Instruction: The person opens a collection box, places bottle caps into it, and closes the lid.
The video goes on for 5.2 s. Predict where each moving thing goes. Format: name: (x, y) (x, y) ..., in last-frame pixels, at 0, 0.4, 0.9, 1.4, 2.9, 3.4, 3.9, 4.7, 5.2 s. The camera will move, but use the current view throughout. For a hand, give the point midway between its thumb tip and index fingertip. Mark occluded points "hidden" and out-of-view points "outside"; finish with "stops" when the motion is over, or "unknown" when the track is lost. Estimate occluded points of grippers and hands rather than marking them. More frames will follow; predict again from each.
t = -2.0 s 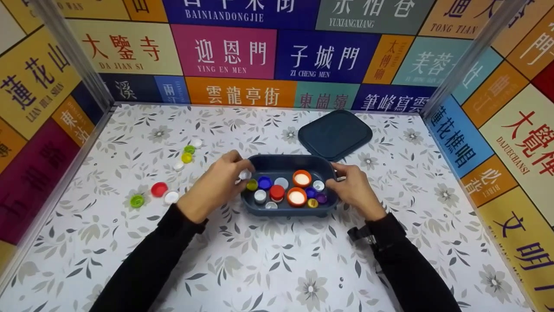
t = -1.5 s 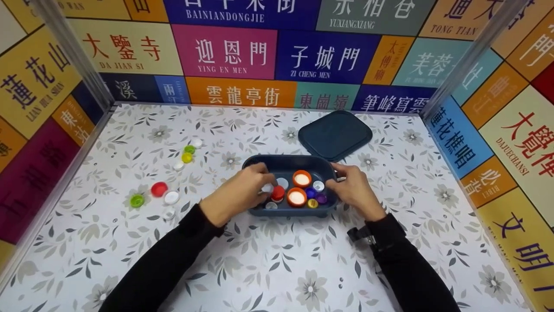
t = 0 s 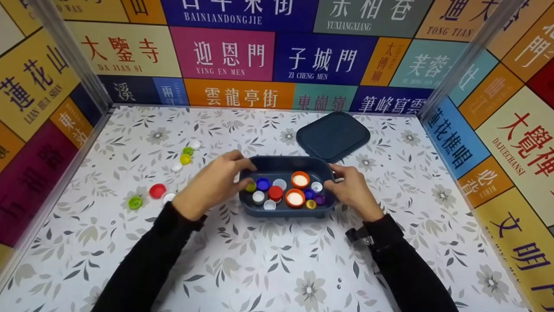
wide white bottle cap: (168, 198) (169, 197) (171, 196) (173, 195) (219, 179) (265, 180) stops
left hand: (258, 173) (222, 174) (193, 192) (187, 196) (234, 176) (276, 178) (275, 180) (273, 172) (254, 158)

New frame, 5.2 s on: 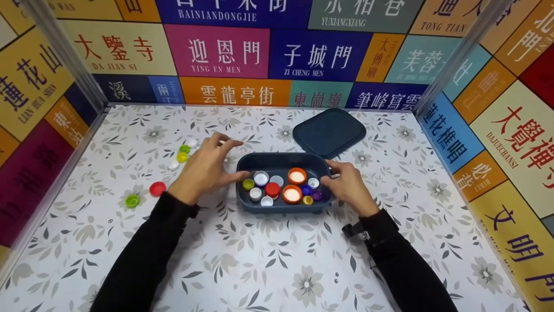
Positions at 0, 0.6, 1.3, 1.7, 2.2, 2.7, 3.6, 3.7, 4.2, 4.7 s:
small white bottle cap: (173, 164) (173, 163) (174, 162) (176, 160) (178, 157) (201, 155) (255, 189) stops
left hand: (251, 155) (201, 148) (183, 161) (181, 162) (186, 155) (211, 151) (266, 187) (266, 187) (268, 183) (254, 159)

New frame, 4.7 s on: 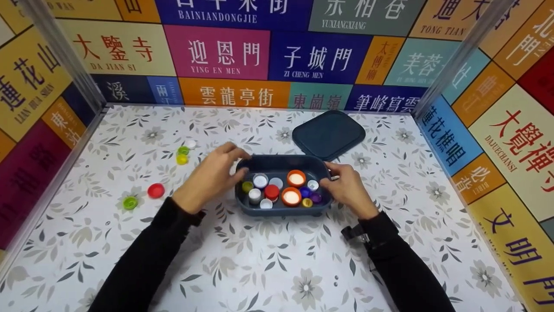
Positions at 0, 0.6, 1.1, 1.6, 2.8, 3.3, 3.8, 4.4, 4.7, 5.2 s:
yellow bottle cap: (182, 159) (182, 159) (182, 159) (183, 157) (201, 153) (242, 166) (265, 197) (264, 205) stops
left hand: (254, 161) (200, 144) (189, 151) (188, 159) (207, 148) (249, 164) (272, 196) (274, 197) (271, 187) (261, 160)

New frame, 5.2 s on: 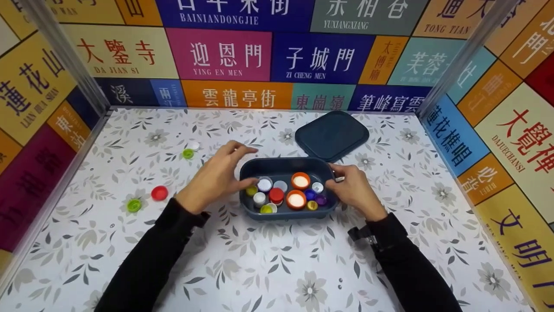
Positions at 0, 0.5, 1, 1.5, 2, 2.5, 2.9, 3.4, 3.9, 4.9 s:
small white bottle cap: (194, 146) (194, 145) (195, 145) (195, 144) (197, 144) (218, 146) (245, 163) (254, 181) (255, 186) (252, 189)
left hand: (263, 163) (230, 144) (209, 140) (206, 144) (208, 141) (232, 143) (257, 164) (264, 182) (263, 185) (267, 175)

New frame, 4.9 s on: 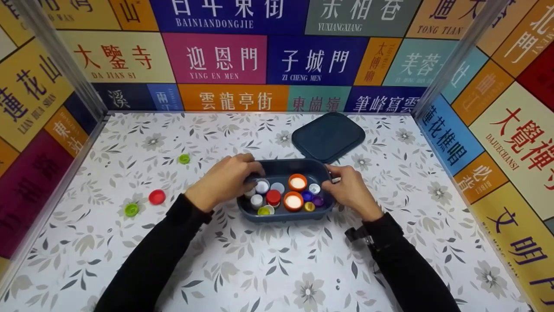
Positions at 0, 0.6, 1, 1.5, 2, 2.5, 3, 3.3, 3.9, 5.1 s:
green bottle cap: (183, 159) (183, 159) (183, 159) (183, 159) (183, 159) (186, 159) (193, 156) (217, 155) (267, 175) (271, 179)
left hand: (264, 177) (250, 153) (223, 143) (206, 154) (203, 156) (198, 159) (205, 154) (229, 154) (277, 173) (276, 168)

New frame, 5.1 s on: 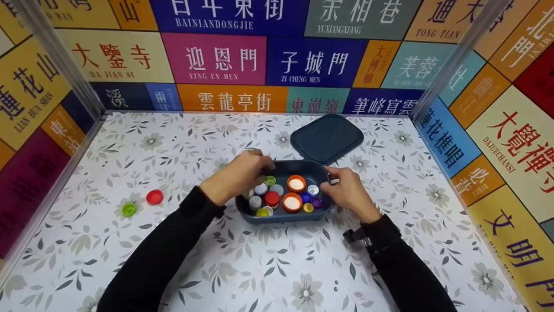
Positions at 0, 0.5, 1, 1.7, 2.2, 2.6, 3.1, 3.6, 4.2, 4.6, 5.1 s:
red bottle cap: (154, 197) (154, 197) (155, 198) (155, 200) (161, 187) (170, 183) (204, 181) (251, 176) (275, 192) stops
left hand: (275, 169) (251, 166) (209, 174) (169, 189) (170, 189) (180, 182) (214, 179) (261, 174) (284, 191) (284, 192) (280, 186)

